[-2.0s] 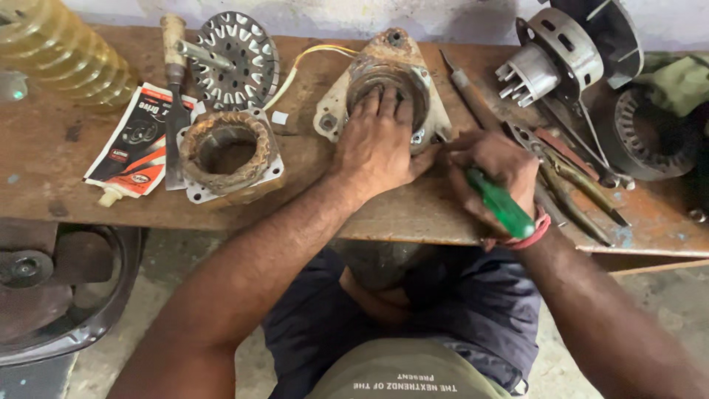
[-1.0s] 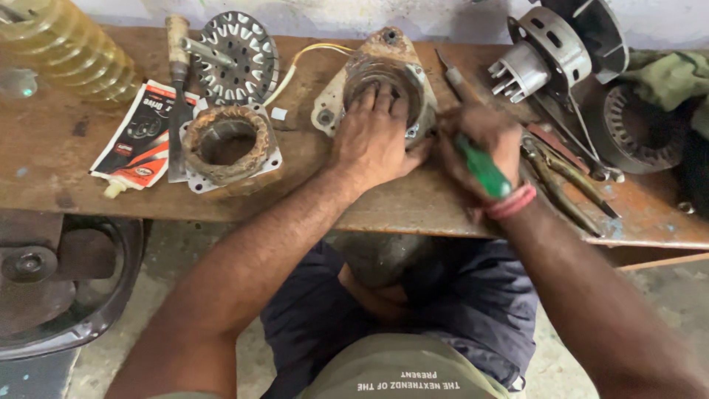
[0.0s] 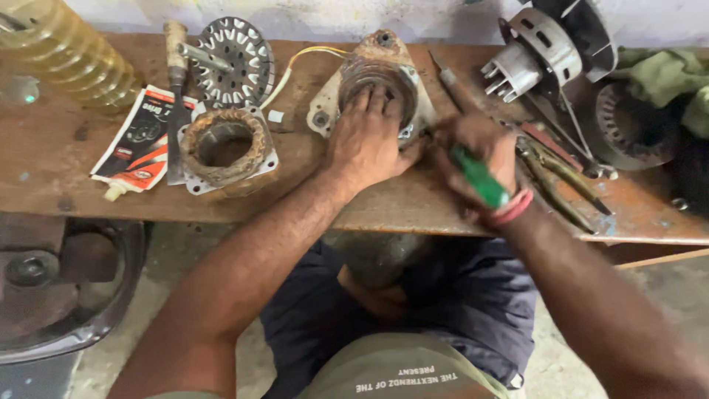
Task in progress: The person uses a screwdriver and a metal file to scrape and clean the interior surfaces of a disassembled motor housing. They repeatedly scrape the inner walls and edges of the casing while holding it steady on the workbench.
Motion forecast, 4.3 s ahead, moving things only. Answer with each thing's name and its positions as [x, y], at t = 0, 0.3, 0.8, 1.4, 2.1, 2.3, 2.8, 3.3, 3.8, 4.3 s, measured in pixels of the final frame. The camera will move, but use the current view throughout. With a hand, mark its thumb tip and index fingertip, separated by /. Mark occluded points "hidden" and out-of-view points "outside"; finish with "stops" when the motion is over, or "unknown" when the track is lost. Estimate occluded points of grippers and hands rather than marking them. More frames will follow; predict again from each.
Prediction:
green-handled screwdriver: [471, 168] [475, 166] [475, 147] [480, 152] [578, 148] [581, 141] [573, 143] stops
right hand: [436, 147]/[441, 141] [441, 151]/[443, 142] [443, 141]/[444, 126] [446, 132]/[446, 116] [587, 174]/[590, 154] [608, 150]/[619, 149] [561, 137]/[530, 124] [520, 129]/[525, 115] [541, 110]/[542, 100] [434, 110]/[441, 95]

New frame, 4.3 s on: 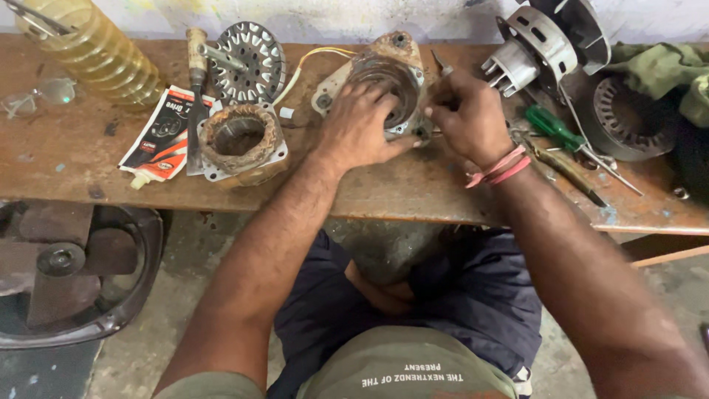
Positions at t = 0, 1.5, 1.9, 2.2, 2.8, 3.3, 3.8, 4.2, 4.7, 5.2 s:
left hand: [416, 147]/[394, 101] [427, 146]/[384, 82] [424, 146]/[381, 83] [425, 146]/[385, 80] [423, 148]/[385, 80] [425, 143]/[384, 85] [426, 144]/[380, 93] stops
right hand: [429, 109]/[435, 95] [418, 93]/[432, 89] [414, 88]/[430, 85] [413, 95]/[431, 94] [410, 97]/[428, 95] [419, 92]/[425, 83] [416, 86]/[428, 77] [414, 87]/[424, 81] [415, 99]/[431, 93] [420, 90]/[434, 98]

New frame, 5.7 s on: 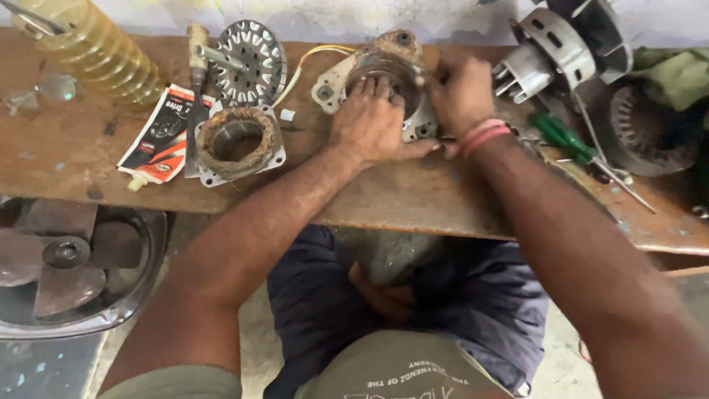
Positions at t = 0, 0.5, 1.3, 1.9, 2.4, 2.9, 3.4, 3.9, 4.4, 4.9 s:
left hand: [429, 147]/[389, 99] [431, 146]/[393, 89] [430, 145]/[396, 92] [428, 145]/[401, 89] [426, 143]/[399, 90] [426, 143]/[396, 85] [426, 150]/[396, 83] [427, 144]/[395, 77] stops
right hand: [419, 87]/[434, 85] [423, 90]/[440, 89] [426, 103]/[441, 98] [422, 87]/[438, 85] [420, 86]/[437, 80] [423, 101]/[441, 97] [426, 105]/[444, 102] [423, 93]/[437, 84] [420, 88]/[437, 87] [420, 99]/[438, 99]

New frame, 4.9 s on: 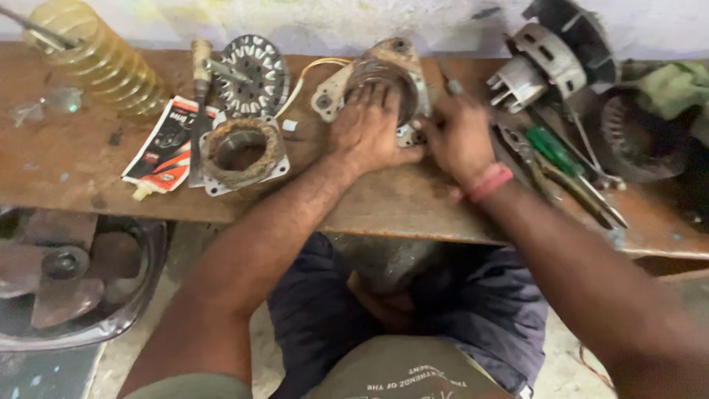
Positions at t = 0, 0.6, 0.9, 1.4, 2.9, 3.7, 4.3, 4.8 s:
right hand: [419, 109]/[437, 109] [422, 97]/[431, 95] [419, 112]/[433, 113] [417, 100]/[430, 97] [419, 110]/[435, 110] [416, 110]/[434, 112] [416, 91]/[425, 87] [412, 90]/[427, 91]

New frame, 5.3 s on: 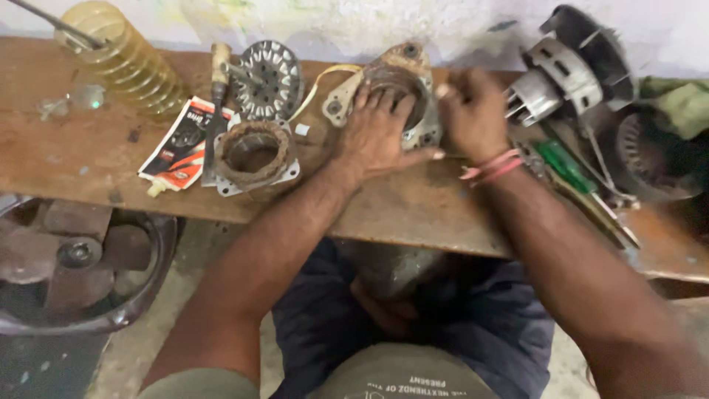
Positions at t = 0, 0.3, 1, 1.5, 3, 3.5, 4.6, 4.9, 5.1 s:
triangular metal motor housing: [391, 99] [393, 104] [390, 71] [390, 91] [389, 109] stops
reddish sandpaper strip: hidden [453, 113] [483, 110] [475, 111] hidden hidden hidden hidden hidden
left hand: [434, 156]/[407, 98] [381, 85]/[355, 60] [342, 70]/[328, 41] [350, 93]/[336, 67] [425, 151]/[403, 75] [426, 150]/[396, 75] [421, 151]/[394, 66] [426, 156]/[390, 71] [390, 102]/[325, 47]
right hand: [446, 85]/[456, 81] [465, 82]/[468, 99] [503, 66]/[494, 97] [491, 69]/[485, 95] [435, 109]/[451, 108] [435, 113]/[451, 114] [449, 88]/[464, 82] [422, 115]/[426, 92] [443, 113]/[446, 82]

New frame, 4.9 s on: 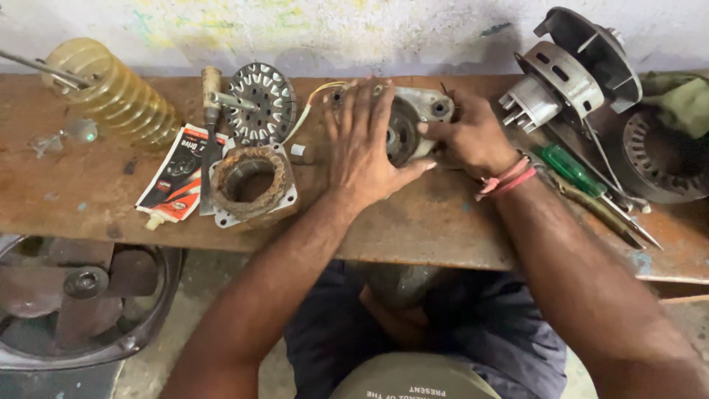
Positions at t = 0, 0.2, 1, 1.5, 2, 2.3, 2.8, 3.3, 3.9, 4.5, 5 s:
green-handled screwdriver: [593, 188] [593, 188] [593, 188] [593, 188] [593, 188] [593, 188] [582, 180] [641, 126] [513, 153] [505, 138] [578, 128]
left hand: [428, 168]/[384, 86] [387, 117]/[317, 69] [349, 104]/[353, 90] [349, 108]/[355, 103] [352, 104]/[352, 86] [353, 99]/[345, 81] [354, 103]/[347, 77] [352, 98]/[363, 83] [364, 103]/[366, 83] [367, 112]/[367, 89] [363, 111]/[360, 85]
right hand: [421, 128]/[422, 103] [442, 125]/[443, 93] [442, 123]/[450, 79] [448, 114]/[451, 82] [445, 105]/[449, 79] [572, 138]/[585, 144] [589, 195]/[603, 174] [601, 150]/[616, 127] [495, 148]/[526, 145] [485, 124]/[495, 124] [548, 105]/[558, 103]

